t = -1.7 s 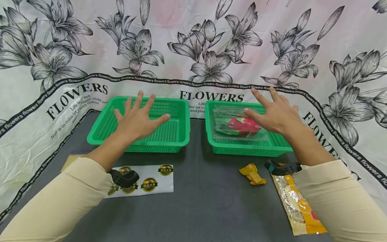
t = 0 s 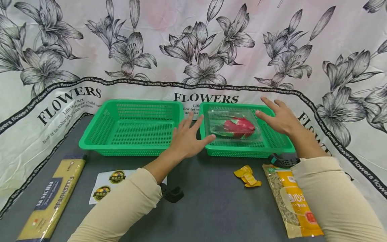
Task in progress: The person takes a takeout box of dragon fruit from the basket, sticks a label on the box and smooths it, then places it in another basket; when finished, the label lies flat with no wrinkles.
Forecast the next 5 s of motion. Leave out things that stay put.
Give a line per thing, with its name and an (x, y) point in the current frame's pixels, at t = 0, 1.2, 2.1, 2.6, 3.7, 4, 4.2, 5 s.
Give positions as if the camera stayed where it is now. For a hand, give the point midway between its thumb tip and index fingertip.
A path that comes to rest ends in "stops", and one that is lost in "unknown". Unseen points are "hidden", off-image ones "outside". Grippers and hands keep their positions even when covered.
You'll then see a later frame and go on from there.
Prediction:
clear plastic box of dragon fruit: (234, 126) (234, 126) (234, 126) (234, 126) (233, 126) (234, 125) (235, 124) (245, 117)
left hand: (211, 124) (220, 133) (216, 136) stops
right hand: (262, 104) (261, 113) (254, 120) (251, 123) (255, 123) (256, 122) (257, 122) (273, 114)

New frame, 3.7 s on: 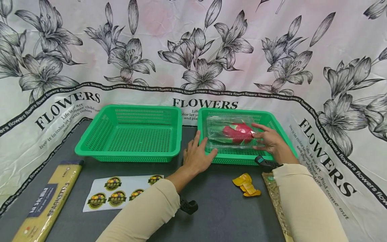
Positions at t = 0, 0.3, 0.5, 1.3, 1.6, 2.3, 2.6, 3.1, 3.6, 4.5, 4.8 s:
clear plastic box of dragon fruit: (232, 132) (232, 131) (233, 130) (244, 123) (247, 121) (246, 123) (244, 124) (240, 126) (234, 130) (219, 153) (213, 164)
right hand: (254, 129) (256, 128) (257, 128) (272, 120) (278, 119) (280, 120) (279, 121) (273, 124) (270, 129) (259, 154) (254, 164)

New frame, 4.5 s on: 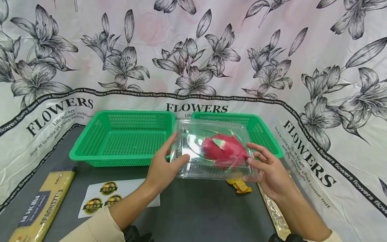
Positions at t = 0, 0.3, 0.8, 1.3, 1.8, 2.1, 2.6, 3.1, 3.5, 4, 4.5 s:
clear plastic box of dragon fruit: (214, 150) (209, 160) (204, 173) (202, 183) (199, 190) (199, 193) (198, 197) stops
left hand: (186, 142) (180, 151) (175, 166) (175, 177) (174, 184) (175, 187) (174, 192) stops
right hand: (249, 151) (245, 160) (240, 173) (237, 184) (234, 191) (233, 194) (231, 198) (231, 197) (232, 192) (233, 182) (229, 173)

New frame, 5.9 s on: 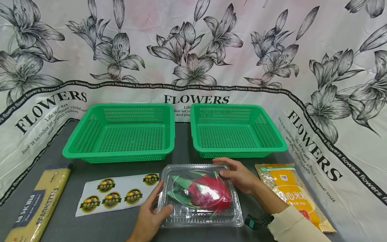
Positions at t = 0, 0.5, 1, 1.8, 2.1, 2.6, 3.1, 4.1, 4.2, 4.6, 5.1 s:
left hand: (172, 191) (172, 190) (171, 190) (171, 190) (171, 189) (170, 189) (168, 187) (152, 179) (150, 178) (140, 173) (131, 170)

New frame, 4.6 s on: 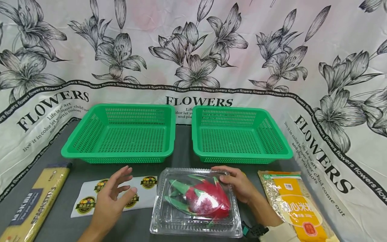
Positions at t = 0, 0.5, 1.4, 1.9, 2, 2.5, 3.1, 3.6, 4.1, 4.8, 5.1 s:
left hand: (137, 176) (127, 173) (107, 170) (105, 170) (105, 169) (105, 171) (107, 174) (112, 179) (113, 180) (111, 183) (112, 185)

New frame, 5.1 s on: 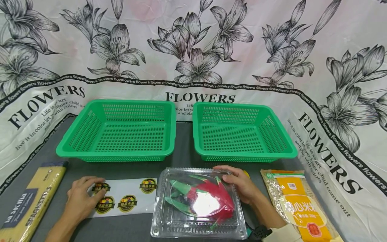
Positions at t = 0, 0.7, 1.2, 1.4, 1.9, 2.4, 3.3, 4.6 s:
round black and gold label sticker: (101, 188) (101, 187) (100, 187) (99, 187) (98, 185) (100, 182) (124, 180) (175, 185)
left hand: (110, 184) (105, 181) (104, 181) (103, 180) (103, 178) (105, 176) (130, 172) (182, 179)

